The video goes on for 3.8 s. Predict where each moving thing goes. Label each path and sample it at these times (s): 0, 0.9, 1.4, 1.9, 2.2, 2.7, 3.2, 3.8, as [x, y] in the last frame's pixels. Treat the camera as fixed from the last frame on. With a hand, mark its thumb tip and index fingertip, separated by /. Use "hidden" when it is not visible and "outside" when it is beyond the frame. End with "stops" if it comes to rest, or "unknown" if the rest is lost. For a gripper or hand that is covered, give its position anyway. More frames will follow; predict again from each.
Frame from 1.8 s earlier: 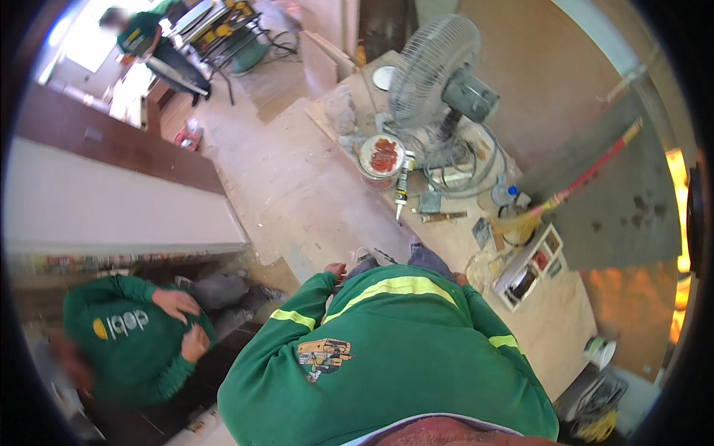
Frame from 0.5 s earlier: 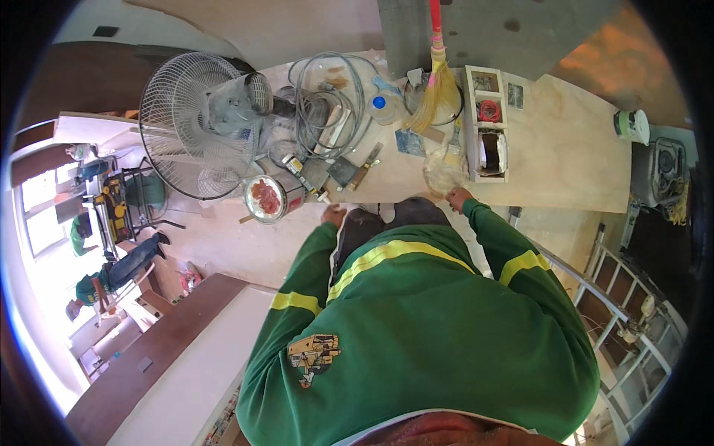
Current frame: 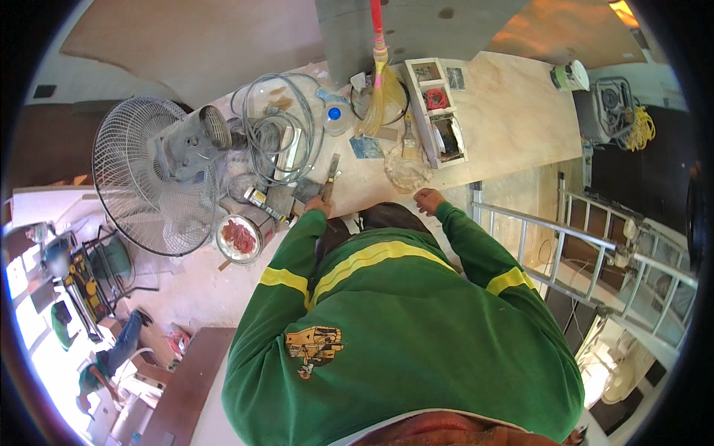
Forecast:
wood-handled chisel: [330, 181] [369, 215] [422, 212] [428, 206] [431, 202] [421, 212] [418, 218] [419, 224]
left hand: [332, 204]/[319, 198] [366, 234]/[366, 238] [332, 217]/[331, 218] [313, 205]/[313, 210] [307, 194]/[307, 200] [294, 194]/[294, 199] [286, 195]/[286, 199] [308, 204]/[307, 206]
right hand: [414, 197]/[414, 199] [365, 211]/[364, 217] [411, 212]/[412, 219] [416, 216]/[416, 213] [417, 205]/[417, 208] [413, 217]/[415, 216] [407, 223]/[408, 219] [406, 228]/[404, 225]

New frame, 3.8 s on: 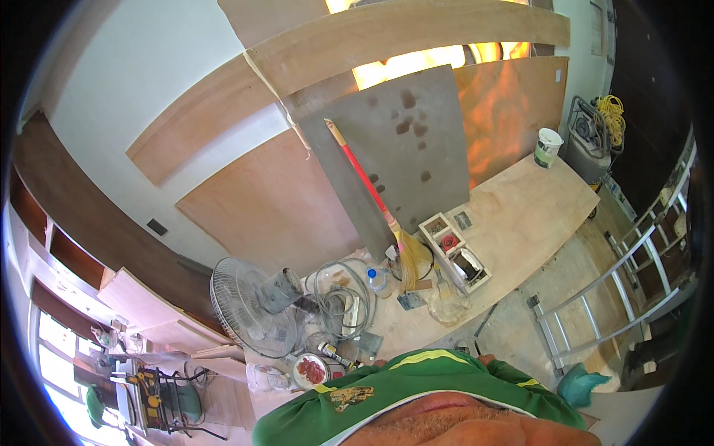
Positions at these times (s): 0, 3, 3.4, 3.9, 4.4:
wood-handled chisel: [479, 351] [497, 364] [527, 347] [551, 309] [569, 200]
left hand: [376, 355]/[376, 358] [332, 323]/[331, 266] [443, 342]/[427, 339] [442, 285]/[433, 275] [456, 327]/[448, 317]
right hand: [473, 364]/[472, 363] [494, 373]/[502, 369] [522, 362]/[525, 359] [541, 325]/[546, 321] [563, 201]/[561, 203]

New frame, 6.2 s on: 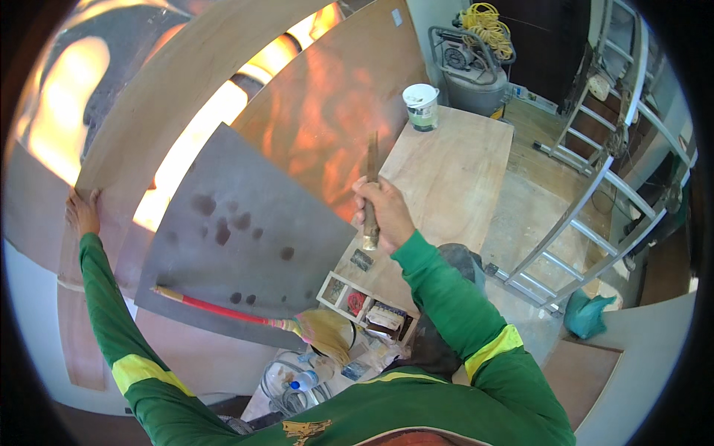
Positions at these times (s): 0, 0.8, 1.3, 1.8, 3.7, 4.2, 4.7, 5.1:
wood-handled chisel: [370, 192] [396, 198] [387, 202] [379, 205] [316, 245] [339, 235] [365, 258] [335, 238]
right hand: [357, 185]/[359, 191] [384, 192]/[384, 195] [375, 196]/[375, 197] [368, 200]/[368, 200] [305, 243]/[303, 247] [334, 229]/[334, 242] [361, 239]/[357, 256] [323, 212]/[327, 231]

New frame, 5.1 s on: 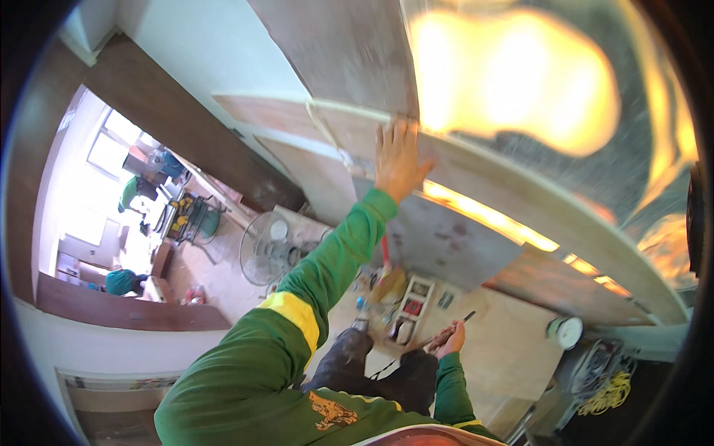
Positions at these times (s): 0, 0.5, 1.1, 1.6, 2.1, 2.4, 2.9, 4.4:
wood-handled chisel: [450, 331] [482, 311] [457, 281] [583, 105] hidden hidden hidden hidden
right hand: [466, 321]/[455, 323] [497, 302]/[486, 297] [467, 275]/[464, 257] [585, 126]/[581, 87] unknown

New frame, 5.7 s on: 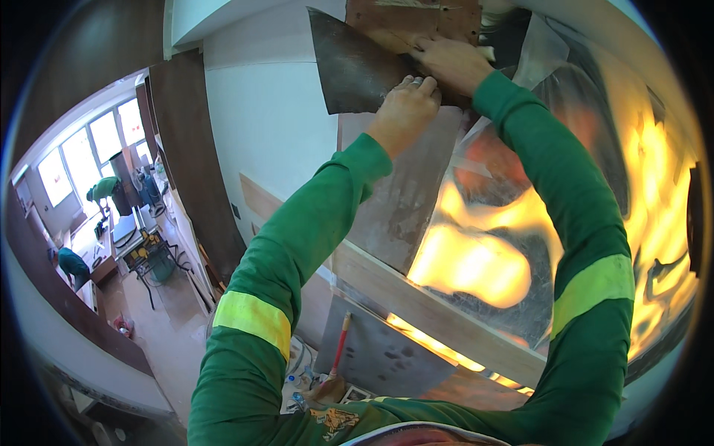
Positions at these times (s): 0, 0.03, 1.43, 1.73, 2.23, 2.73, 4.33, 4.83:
wood-handled chisel: [452, 54] [453, 57] [411, 39] [383, 32] [396, 35] [400, 34] [427, 49] [419, 271]
dark brown laminate sheet: [363, 69] [359, 70] [365, 82] [363, 83] [364, 83] [362, 85] [363, 86] hidden
left hand: [426, 103]/[431, 94] [424, 104]/[429, 95] [349, 58]/[344, 62] [349, 61]/[344, 65] [349, 63]/[344, 68] [348, 68]/[343, 73] [349, 74]/[344, 79] unknown
right hand: [430, 63]/[422, 56] [432, 66]/[424, 58] [411, 35]/[390, 27] [380, 31]/[382, 32] [390, 41]/[378, 36] [403, 34]/[387, 31] [431, 52]/[411, 45] unknown

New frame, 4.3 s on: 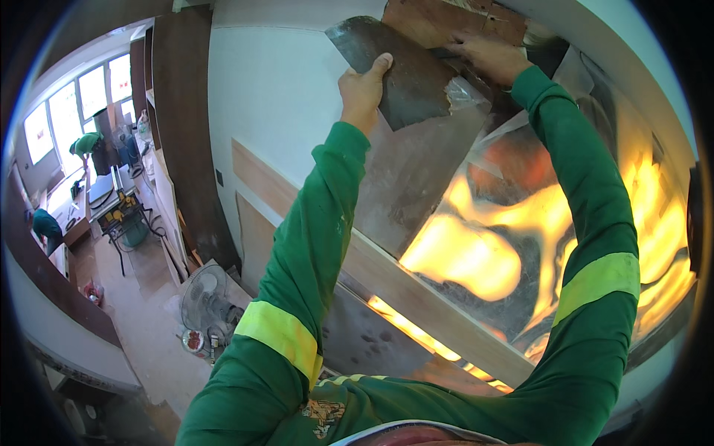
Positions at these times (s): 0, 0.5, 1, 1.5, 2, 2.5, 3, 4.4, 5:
wood-handled chisel: [469, 54] [426, 261] [376, 382] [380, 426] [382, 424] [378, 388] [449, 317] hidden hidden
clear plastic bottle with blue cap: hidden [269, 358] [269, 358] [269, 358] [269, 358] [307, 330] [459, 239] [459, 24] [457, 15]
dark brown laminate sheet: [399, 74] hidden hidden hidden hidden hidden [461, 85] [412, 64] [406, 66]

